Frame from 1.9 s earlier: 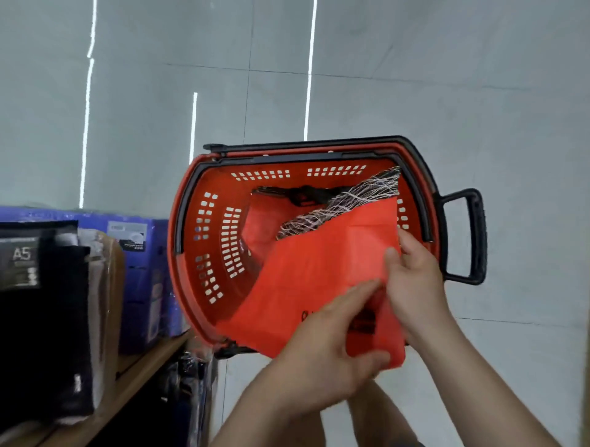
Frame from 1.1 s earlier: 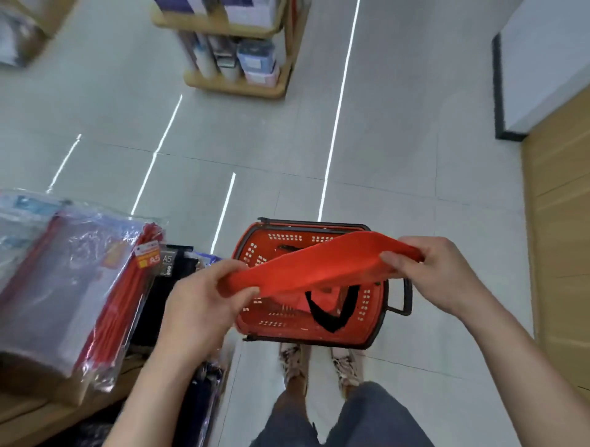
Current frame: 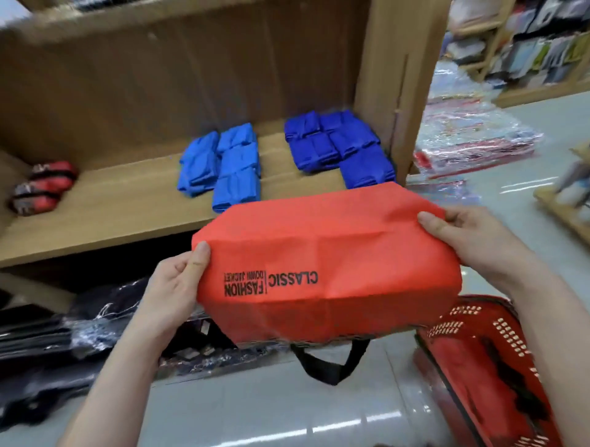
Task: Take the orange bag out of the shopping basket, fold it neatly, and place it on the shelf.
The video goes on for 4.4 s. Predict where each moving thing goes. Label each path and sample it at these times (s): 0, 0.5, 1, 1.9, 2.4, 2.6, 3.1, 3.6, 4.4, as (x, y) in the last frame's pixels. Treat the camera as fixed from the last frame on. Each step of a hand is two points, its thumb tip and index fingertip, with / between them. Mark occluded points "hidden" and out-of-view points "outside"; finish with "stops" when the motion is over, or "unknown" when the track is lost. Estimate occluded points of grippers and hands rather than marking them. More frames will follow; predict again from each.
orange tote bag with black handles: (327, 265) (86, 209) (25, 123) (89, 203) (94, 204) (71, 201) (95, 213) (89, 213) (87, 221)
left hand: (207, 237)/(213, 279) outside outside (37, 252)/(20, 253) (40, 255)/(48, 236) (14, 236)/(23, 236) (37, 229)/(30, 241) (38, 247)/(56, 231) (30, 232)/(15, 238)
right hand: (413, 209)/(404, 224) (150, 122)/(148, 140) (140, 148)/(120, 136) (142, 221)/(151, 220) (147, 241)/(135, 219) (112, 221)/(134, 221) (143, 211)/(166, 202) (118, 225)/(141, 212) (136, 210)/(149, 205)

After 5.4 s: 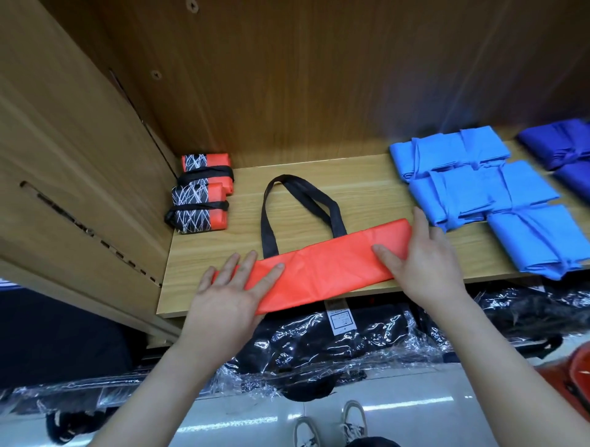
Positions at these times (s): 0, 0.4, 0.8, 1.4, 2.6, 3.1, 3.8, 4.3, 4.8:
orange tote bag with black handles: (327, 265) (325, 244) (324, 237) (323, 242) (326, 267) (323, 252) (328, 256) (334, 270) (340, 282)
left hand: (258, 328)/(271, 273) (288, 320)/(282, 258) (273, 320)/(275, 239) (313, 260)/(294, 239) (289, 316)/(322, 275) (310, 249)/(293, 238) (332, 260)/(309, 225) (333, 259)/(319, 246) (336, 283)/(330, 259)
right hand: (377, 247)/(419, 212) (317, 299)/(319, 274) (333, 277)/(330, 282) (334, 256)/(351, 252) (309, 258)/(319, 212) (335, 232)/(325, 227) (336, 215)/(325, 225) (332, 222)/(328, 246) (325, 246)/(339, 255)

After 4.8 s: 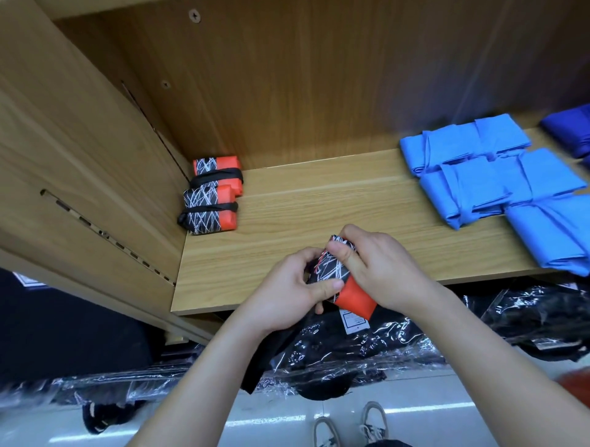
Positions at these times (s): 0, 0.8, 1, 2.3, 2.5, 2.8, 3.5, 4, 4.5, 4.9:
orange tote bag with black handles: (345, 279) (383, 261) (378, 259) (362, 252) (356, 256) (346, 269) (390, 281) (375, 270) (336, 248) (336, 244)
left hand: (342, 280)/(336, 256) (262, 275)/(292, 268) (238, 273)/(273, 276) (322, 282)/(350, 250) (304, 250)/(293, 175) (330, 247)/(319, 219) (271, 287)/(269, 294) (279, 278)/(292, 247) (319, 262)/(316, 236) (322, 250)/(330, 236)
right hand: (327, 243)/(344, 253) (369, 228)/(378, 226) (362, 228)/(374, 227) (334, 230)/(346, 226) (329, 235)/(341, 225) (317, 258)/(305, 235) (346, 259)/(351, 269) (338, 258)/(331, 253) (329, 232)/(335, 215) (332, 214)/(346, 204)

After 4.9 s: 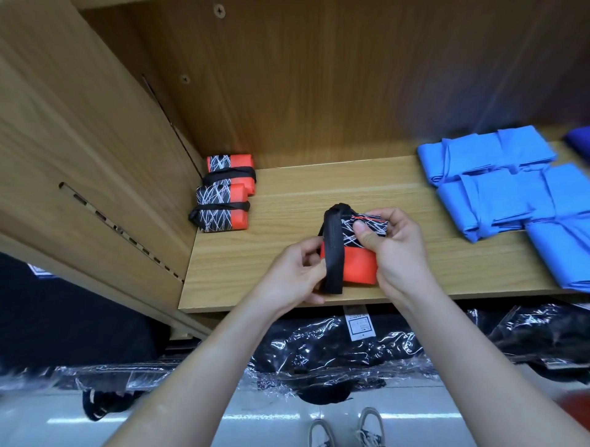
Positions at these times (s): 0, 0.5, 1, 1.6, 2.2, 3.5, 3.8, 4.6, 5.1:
orange tote bag with black handles: (350, 251) (349, 247) (344, 258) (357, 279) (347, 256) (299, 244) (290, 252) (279, 248) (248, 251)
left hand: (335, 256)/(344, 243) (345, 265)/(348, 255) (349, 250)/(317, 223) (342, 271)/(346, 236) (355, 266)/(344, 223) (310, 244)/(302, 227) (293, 233)/(286, 202) (269, 236)/(254, 214) (247, 270)/(228, 217)
right hand: (347, 221)/(363, 211) (357, 213)/(368, 212) (334, 231)/(348, 223) (333, 232)/(330, 225) (345, 259)/(337, 230) (307, 248)/(308, 225) (300, 255)/(297, 234) (287, 243)/(289, 235) (258, 260)/(271, 231)

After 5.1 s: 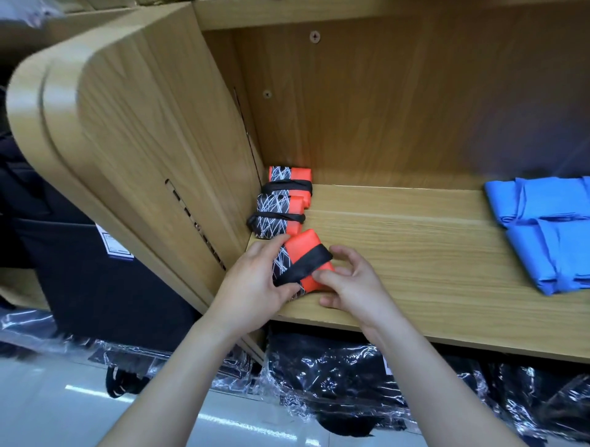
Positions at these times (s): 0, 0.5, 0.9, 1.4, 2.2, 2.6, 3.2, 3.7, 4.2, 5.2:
orange tote bag with black handles: (302, 264) (303, 266) (297, 268) (289, 259) (276, 266) (281, 257) (281, 253) (280, 255) (272, 257) hidden
left hand: (299, 282)/(288, 228) (315, 262)/(308, 221) (314, 250)/(304, 230) (262, 279)/(275, 240) (243, 242)/(263, 237) (245, 271)/(259, 223) (258, 292)/(266, 249) (267, 276)/(277, 249) (404, 361)/(418, 357) outside
right hand: (311, 274)/(325, 247) (310, 271)/(315, 238) (302, 272)/(306, 245) (290, 265)/(306, 245) (305, 257)/(292, 238) (282, 257)/(292, 243) (285, 266)/(295, 216) (302, 262)/(311, 225) (516, 357)/(511, 346) unknown

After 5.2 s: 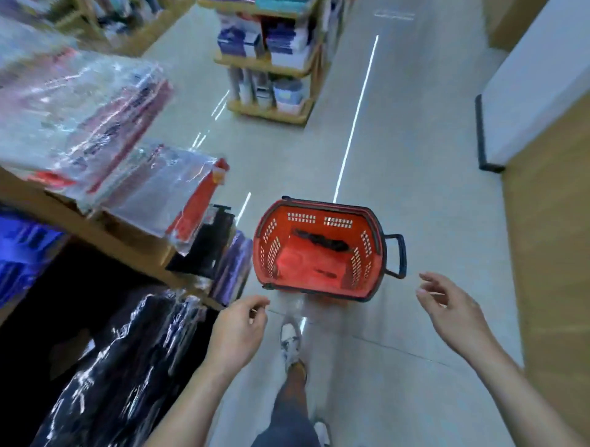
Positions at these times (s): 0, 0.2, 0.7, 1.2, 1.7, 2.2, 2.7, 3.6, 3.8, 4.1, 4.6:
orange tote bag with black handles: (312, 261) (312, 261) (312, 261) (316, 260) (316, 242) (317, 212) (293, 214) (254, 332) (292, 434) outside hidden
left hand: (261, 311)/(268, 302) (287, 258)/(294, 255) (323, 248)/(323, 242) (302, 241)/(294, 236) (304, 227)/(305, 225) (297, 206)/(299, 208) (264, 165)/(277, 170) outside outside unknown
right hand: (416, 293)/(414, 279) (390, 259)/(389, 249) (339, 248)/(340, 235) (344, 239)/(341, 237) (342, 226)/(355, 213) (339, 184)/(338, 183) (344, 194)/(339, 215) (354, 209)/(357, 209) (245, 299)/(198, 307) unknown

